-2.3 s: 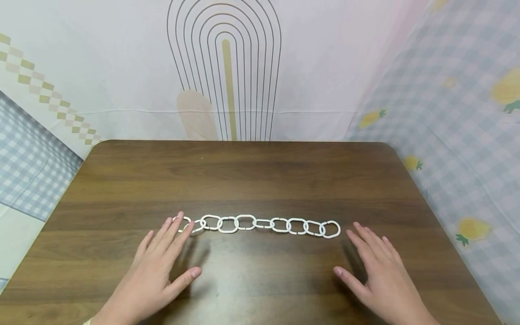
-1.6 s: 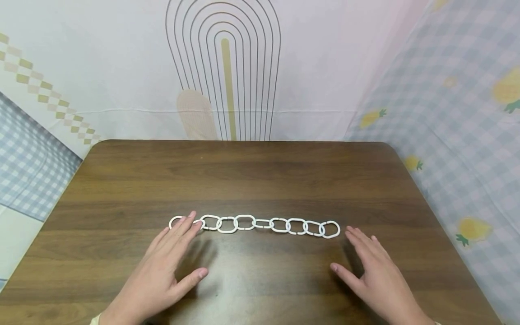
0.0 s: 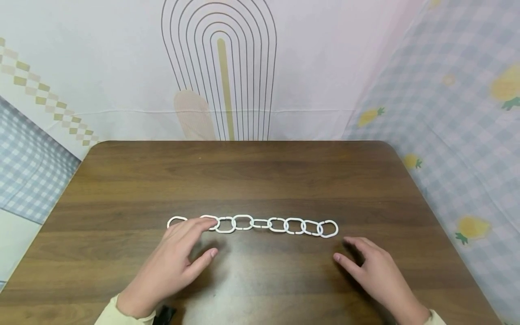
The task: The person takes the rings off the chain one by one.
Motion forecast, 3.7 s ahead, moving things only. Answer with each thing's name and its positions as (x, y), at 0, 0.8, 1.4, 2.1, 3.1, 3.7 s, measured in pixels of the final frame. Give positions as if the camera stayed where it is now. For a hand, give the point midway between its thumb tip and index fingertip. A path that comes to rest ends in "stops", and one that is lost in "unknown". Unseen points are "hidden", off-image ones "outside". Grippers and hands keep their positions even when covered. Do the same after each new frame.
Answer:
left hand: (219, 236) (230, 237) (242, 239) (256, 239) (279, 243) (290, 236)
right hand: (339, 246) (341, 240) (339, 238) stops

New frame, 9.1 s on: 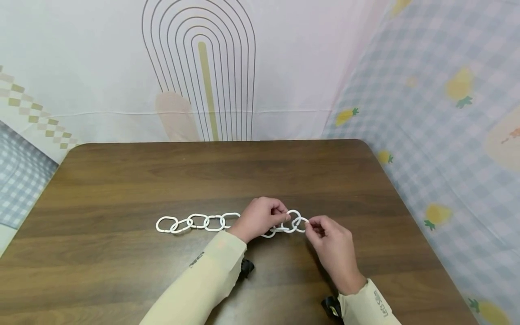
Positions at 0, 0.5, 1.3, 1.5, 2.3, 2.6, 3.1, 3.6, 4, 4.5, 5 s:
white plastic ring chain: (230, 221) (229, 221) (227, 222) (227, 222) (225, 222) (223, 222) (217, 221) stops
white plastic ring: (301, 225) (300, 227) (298, 227) (297, 227) (296, 226) (299, 223) (302, 218) (308, 210) (311, 204) (318, 198) (322, 199)
white plastic ring: (292, 221) (290, 220) (287, 219) (287, 219) (281, 220) (278, 221) (274, 220) stops
left hand: (291, 218) (291, 217) (286, 217) (285, 216) (279, 217) (277, 219) (272, 220) stops
right hand: (309, 225) (309, 227) (307, 228) (307, 226) (306, 224) (308, 220) (311, 215) (319, 206) (323, 202) (329, 197) (331, 198)

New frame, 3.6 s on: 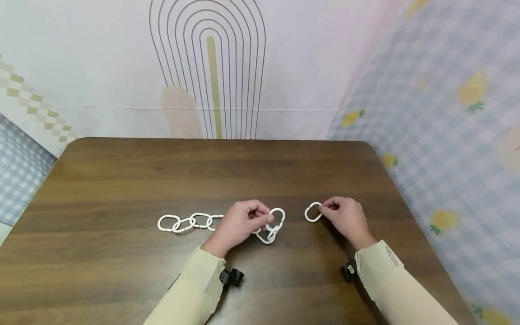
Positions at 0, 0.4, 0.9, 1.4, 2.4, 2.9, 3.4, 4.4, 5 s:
white plastic ring: (314, 212) (317, 206) (324, 200) stops
white plastic ring: (276, 219) (276, 221) (277, 221) (278, 221) (277, 220) (276, 218) (272, 211) (265, 205) (263, 204)
left hand: (274, 219) (274, 221) (276, 221) (276, 221) (275, 220) (274, 218) (270, 212) (265, 206) (263, 206)
right hand: (324, 208) (328, 204) (334, 199) (336, 200) (320, 199) (306, 203) (294, 211) (268, 225) (270, 221)

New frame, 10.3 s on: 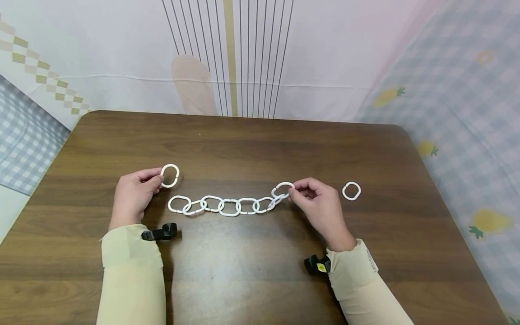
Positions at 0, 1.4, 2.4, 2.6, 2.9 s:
left hand: (166, 174) (163, 177) (200, 166) (208, 167) (225, 173)

